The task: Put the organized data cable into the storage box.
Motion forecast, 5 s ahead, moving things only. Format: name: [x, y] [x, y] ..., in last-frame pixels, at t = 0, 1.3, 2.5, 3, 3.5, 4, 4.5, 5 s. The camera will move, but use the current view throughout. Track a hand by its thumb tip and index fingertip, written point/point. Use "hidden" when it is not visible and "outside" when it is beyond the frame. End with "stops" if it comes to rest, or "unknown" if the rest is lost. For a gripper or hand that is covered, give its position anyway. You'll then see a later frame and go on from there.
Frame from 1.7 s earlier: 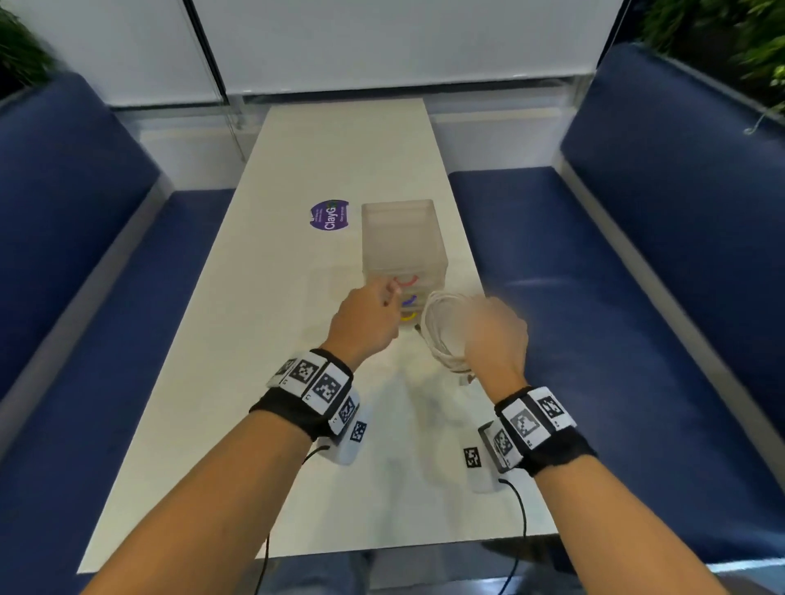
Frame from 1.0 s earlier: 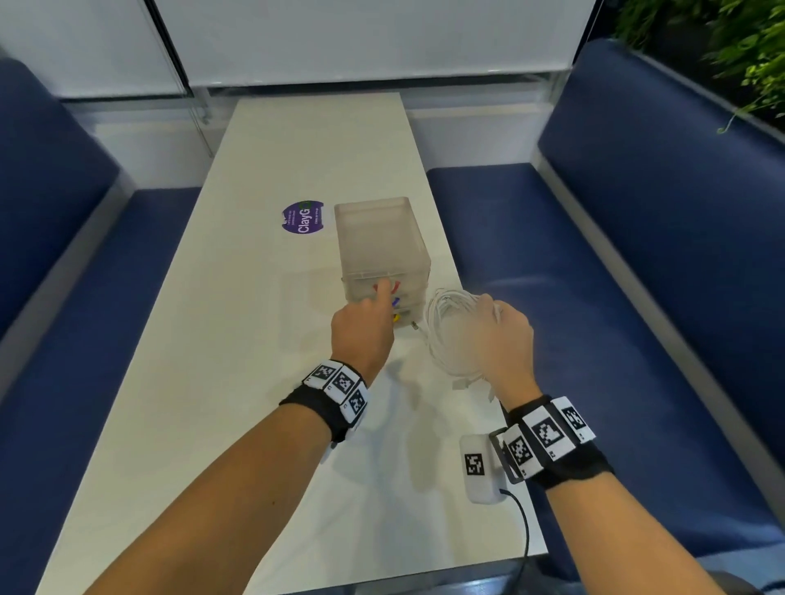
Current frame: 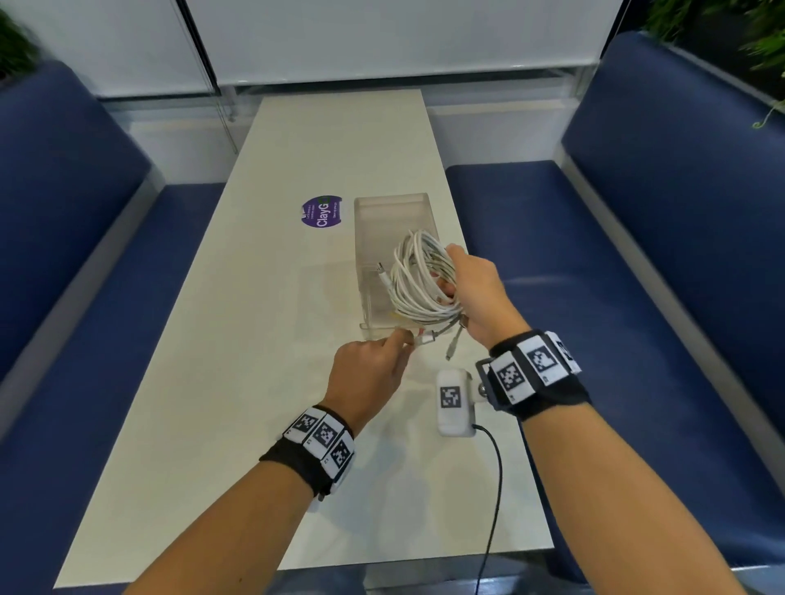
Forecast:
coiled white data cable: [420, 278] [397, 290] [398, 298] [389, 295] stops
left hand: [408, 346]/[403, 345] [385, 250]/[384, 256] [403, 259]/[398, 247] [403, 281]/[394, 246] [372, 251]/[389, 234] [389, 260]/[397, 263] [384, 267]/[390, 260] [392, 278]/[393, 276]
right hand: [446, 254]/[435, 269] [424, 248]/[422, 262] [432, 271]/[432, 275] [400, 256]/[394, 220] [404, 315]/[387, 279] [387, 288]/[389, 278] [397, 291]/[410, 297] [394, 275]/[412, 293]

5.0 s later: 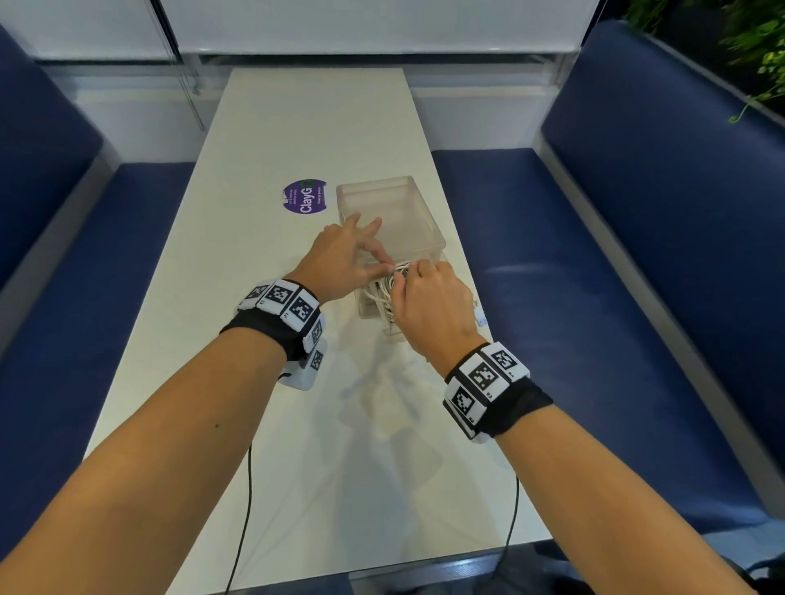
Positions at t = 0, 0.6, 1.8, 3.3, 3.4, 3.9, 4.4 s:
coiled white data cable: [386, 288] [394, 278] [418, 283] [393, 280] [394, 281] [391, 278] [405, 271]
left hand: [393, 270]/[393, 267] [376, 256]/[390, 241] [388, 257]/[392, 241] [385, 279]/[386, 248] [387, 277]/[386, 247] [378, 253]/[386, 242] [380, 245]/[386, 243]
right hand: [398, 268]/[412, 285] [390, 274]/[409, 287] [495, 309]/[464, 294] [400, 299]/[408, 304] [399, 302]/[410, 303] [408, 305]/[407, 303] [400, 320]/[397, 291]

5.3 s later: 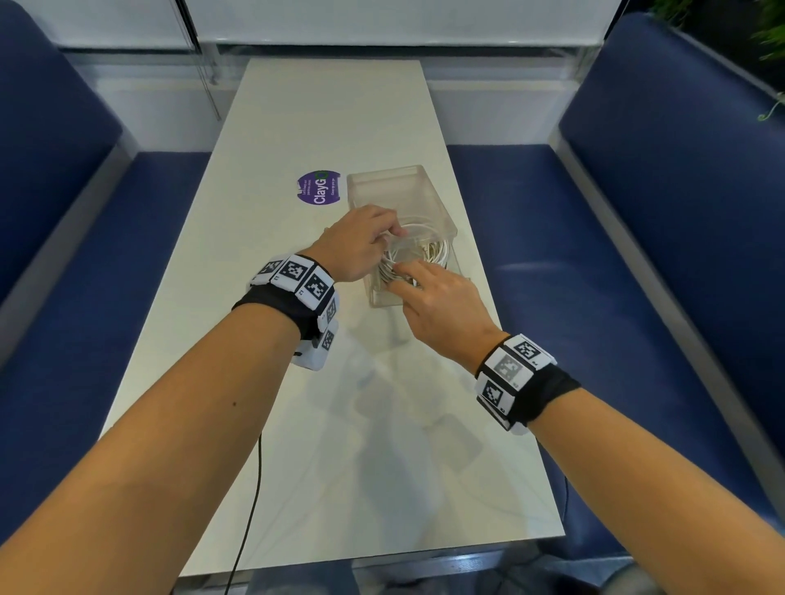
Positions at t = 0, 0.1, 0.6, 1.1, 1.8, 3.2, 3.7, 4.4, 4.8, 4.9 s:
coiled white data cable: [413, 252] [414, 249] [414, 233] [409, 221] stops
left hand: [380, 234]/[397, 234] [380, 234]/[397, 234] [365, 240]/[395, 235] [380, 245]/[400, 244] [395, 255]/[397, 240] [401, 248]/[407, 237] [399, 245]/[408, 233] [397, 227]/[412, 228] stops
right hand: [411, 298]/[394, 288] [412, 296]/[398, 289] [420, 287]/[401, 270] [417, 276]/[412, 275] [411, 261]/[416, 250] [436, 272]/[431, 265] [417, 297]/[417, 282] [415, 274]/[417, 273] [423, 258]/[427, 264] [416, 253]/[420, 247]

